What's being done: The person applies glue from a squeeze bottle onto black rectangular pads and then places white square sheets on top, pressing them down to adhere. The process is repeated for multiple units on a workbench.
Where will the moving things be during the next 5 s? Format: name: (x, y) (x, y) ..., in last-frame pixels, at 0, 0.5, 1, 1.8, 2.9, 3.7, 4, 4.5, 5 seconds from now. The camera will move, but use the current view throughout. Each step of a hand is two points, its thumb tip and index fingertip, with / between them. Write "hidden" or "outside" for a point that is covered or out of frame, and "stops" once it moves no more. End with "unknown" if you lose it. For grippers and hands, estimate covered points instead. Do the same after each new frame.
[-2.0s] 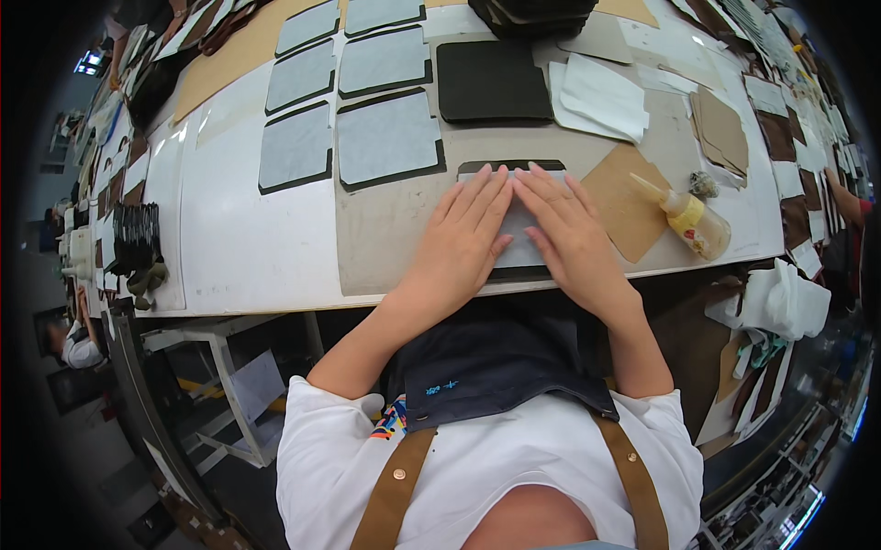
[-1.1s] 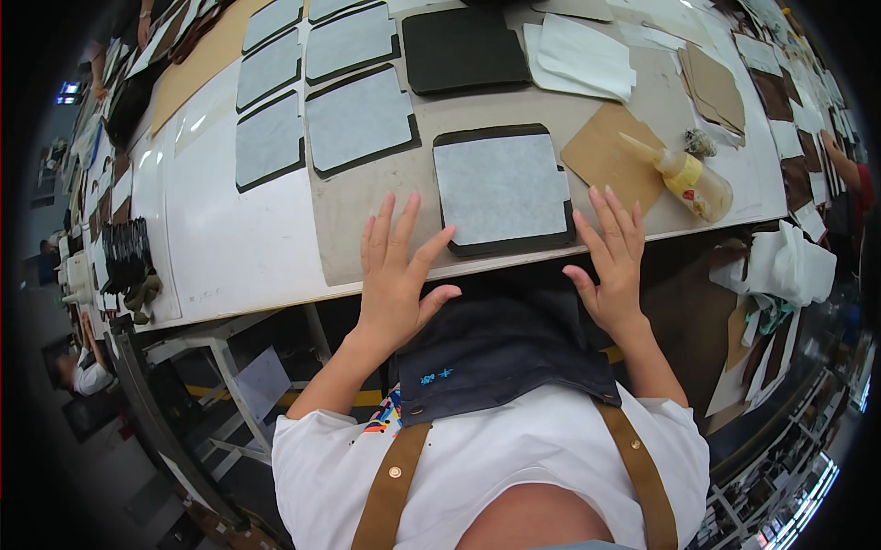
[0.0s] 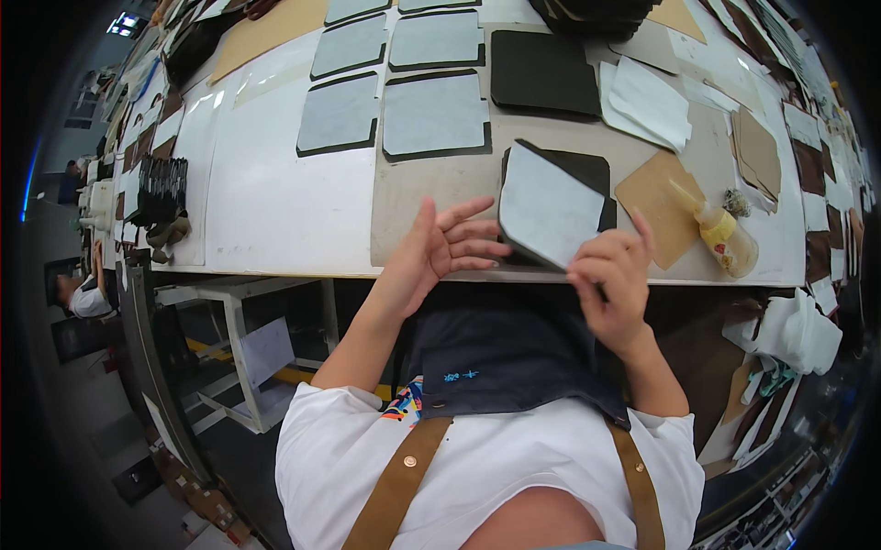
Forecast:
black pad with white sheet glued on: (551, 206) (356, 219) (328, 209) stops
glue squeeze bottle: (725, 241) (725, 241) (725, 241) (733, 249) (678, 236) (603, 221) (601, 197) (615, 155) (612, 200)
left hand: (425, 194)/(487, 202) (311, 209)/(314, 214) (290, 204)/(275, 192) (582, 283)/(601, 252) (486, 222)/(487, 219) (485, 222)/(488, 219) (480, 219)/(486, 218) (470, 211)/(477, 214) (468, 210)/(475, 212)
right hand: (566, 274)/(576, 273) (635, 242)/(641, 236) (740, 246)/(755, 236) (751, 268)/(762, 235) (670, 252)/(726, 230) (574, 247)/(658, 200) (598, 230)/(667, 164) (629, 171)/(656, 110) (638, 220)/(641, 137)

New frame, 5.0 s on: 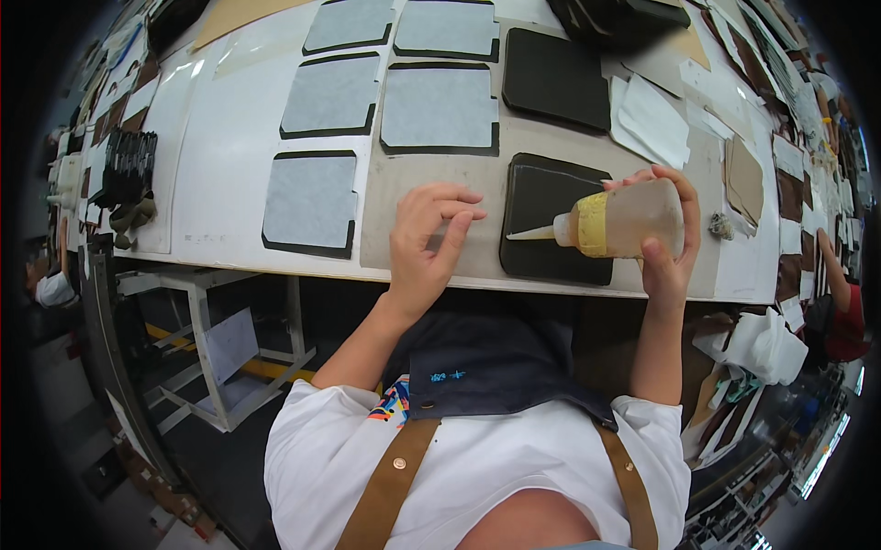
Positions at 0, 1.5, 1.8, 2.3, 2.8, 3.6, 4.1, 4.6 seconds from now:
glue squeeze bottle: (624, 221) (704, 221) (703, 236) (704, 254) (698, 261) (704, 310) (654, 351) (614, 349)
left hand: (470, 214)/(475, 216) (454, 210)/(464, 212) (459, 212)/(467, 215) (458, 211)/(466, 214) stops
right hand: (648, 244)/(652, 160) (728, 247)/(735, 179) (719, 271)/(741, 195) (719, 298)/(744, 211) (715, 311)/(738, 217) (735, 343)/(729, 290) (637, 376)/(706, 358) (577, 381)/(674, 361)

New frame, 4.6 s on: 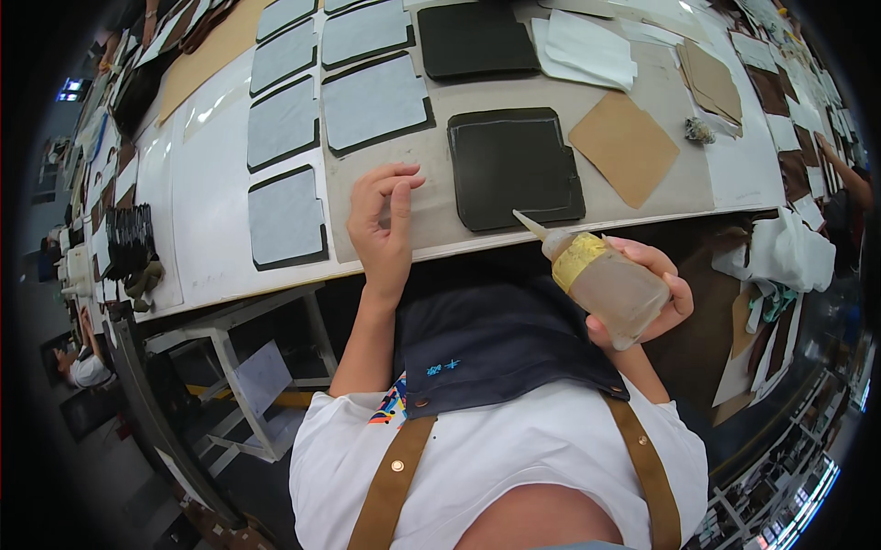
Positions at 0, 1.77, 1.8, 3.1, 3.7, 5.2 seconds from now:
glue squeeze bottle: (607, 283) (710, 159) stops
white square sheet: (589, 48) (589, 48) (589, 48) (589, 45) (585, 46) (689, 98)
left hand: (405, 183)/(418, 183) (558, 98)/(566, 89) (564, 98)/(570, 87) (556, 86)/(572, 61) (550, 85)/(566, 72) (590, 106)/(590, 76)
right hand: (573, 326)/(674, 279) (578, 64)/(584, 67) (578, 65)/(585, 67) (582, 65)/(583, 66) (585, 60)/(586, 59) (708, 47)/(721, 53)

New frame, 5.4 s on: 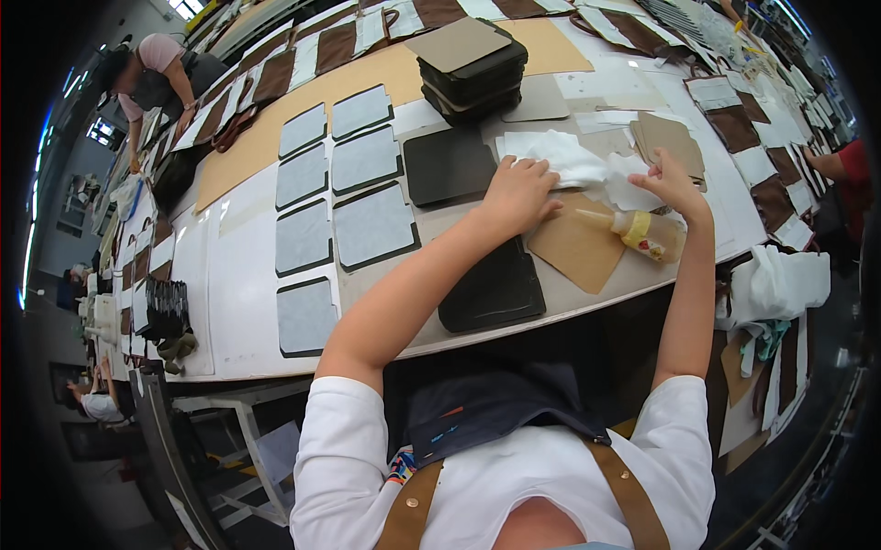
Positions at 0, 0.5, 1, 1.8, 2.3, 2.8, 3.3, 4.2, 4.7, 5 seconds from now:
white square sheet: (635, 183) (644, 163) (658, 142) (548, 191) (508, 215) (499, 240) (495, 268) (485, 274) stops
left hand: (556, 205)/(553, 178) (555, 209)/(552, 181) (556, 210)/(554, 179) (526, 172)/(516, 179) (494, 196)/(487, 201) (468, 225)/(472, 214) (458, 280)/(443, 236) (458, 293)/(452, 267) stops
right hand: (633, 176)/(649, 160) (683, 142)/(691, 140) (658, 140)/(664, 138) (599, 156)/(585, 130) (561, 190)/(549, 192) (547, 218)/(543, 216) (531, 257)/(533, 248) (522, 259)/(532, 258) (522, 258)/(519, 233) (520, 264)/(516, 247)

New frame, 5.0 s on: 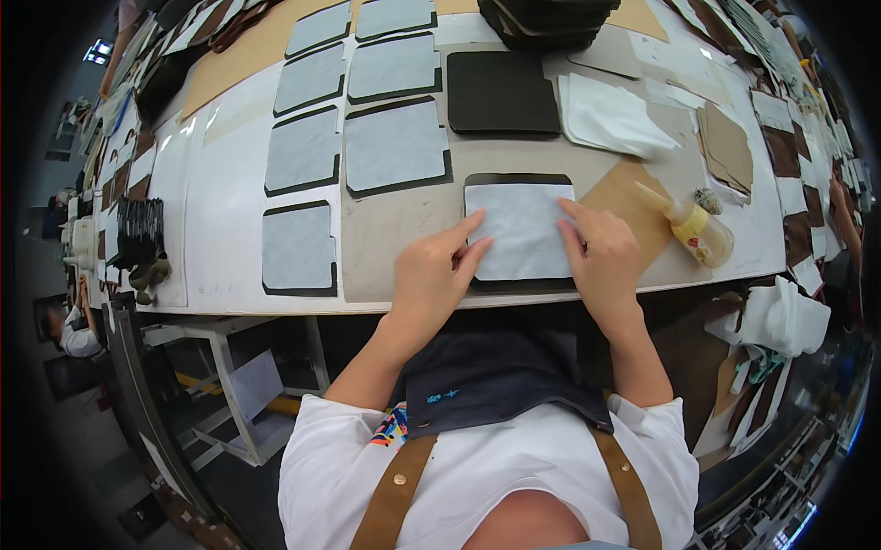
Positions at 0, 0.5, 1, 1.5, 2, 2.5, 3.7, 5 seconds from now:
black rectangular pad: (520, 232) (520, 232) (520, 232) (520, 232) (520, 232) (520, 232) (520, 232) (509, 256)
white square sheet: (520, 231) (521, 231) (520, 231) (521, 230) (521, 230) (521, 230) (521, 230) (509, 254)
left hand: (485, 244)/(480, 213) (483, 247)/(477, 218) (484, 245)/(479, 213) (457, 229)/(460, 212) (467, 244)/(469, 205) (486, 244)/(496, 206) (498, 345)/(509, 268) (449, 231)/(453, 248)
right hand: (563, 224)/(563, 204) (562, 226)/(565, 206) (562, 226)/(566, 205) (564, 229)/(567, 204) (570, 229)/(575, 204) (550, 231)/(536, 207) (528, 349)/(526, 276) (522, 313)/(531, 311)

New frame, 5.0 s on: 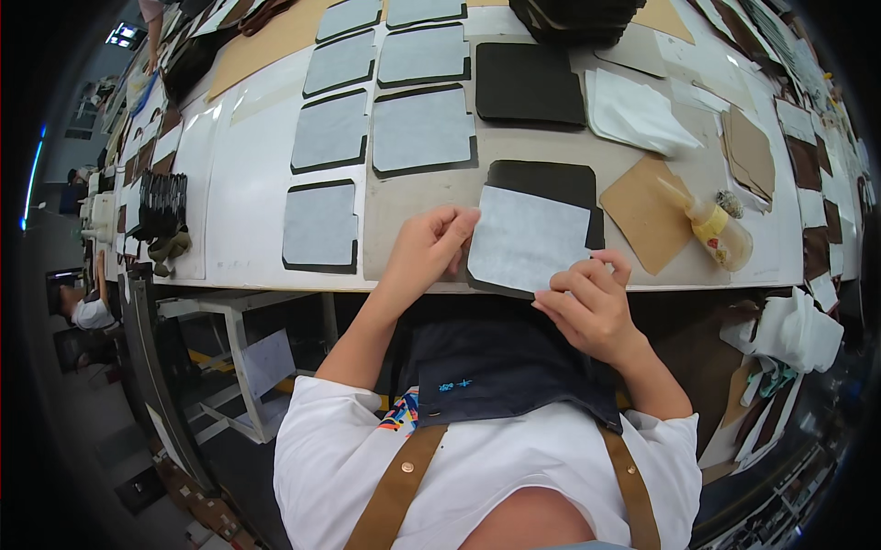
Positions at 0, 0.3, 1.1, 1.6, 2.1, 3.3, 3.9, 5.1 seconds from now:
glue squeeze bottle: (721, 236) (721, 236) (721, 236) (721, 236) (721, 236) (719, 233) (736, 248) (667, 246)
black rectangular pad: (530, 243) (527, 240) (274, 70) (286, 46) (291, 43) stops
white square sheet: (530, 241) (527, 238) (273, 70) (286, 46) (291, 41) stops
left hand: (472, 216)/(475, 233) (480, 208)/(476, 221) (239, 61)/(241, 65) (253, 46)/(255, 51) (301, 60)/(294, 51) (606, 308)/(624, 265) (562, 263)/(571, 253) unknown
right hand: (540, 302)/(548, 300) (543, 304)/(551, 297) (617, 239)/(620, 239) (623, 257)/(624, 254) (623, 253)/(623, 251) (735, 245)/(729, 237) (757, 280)/(760, 247) (660, 268)/(714, 238)

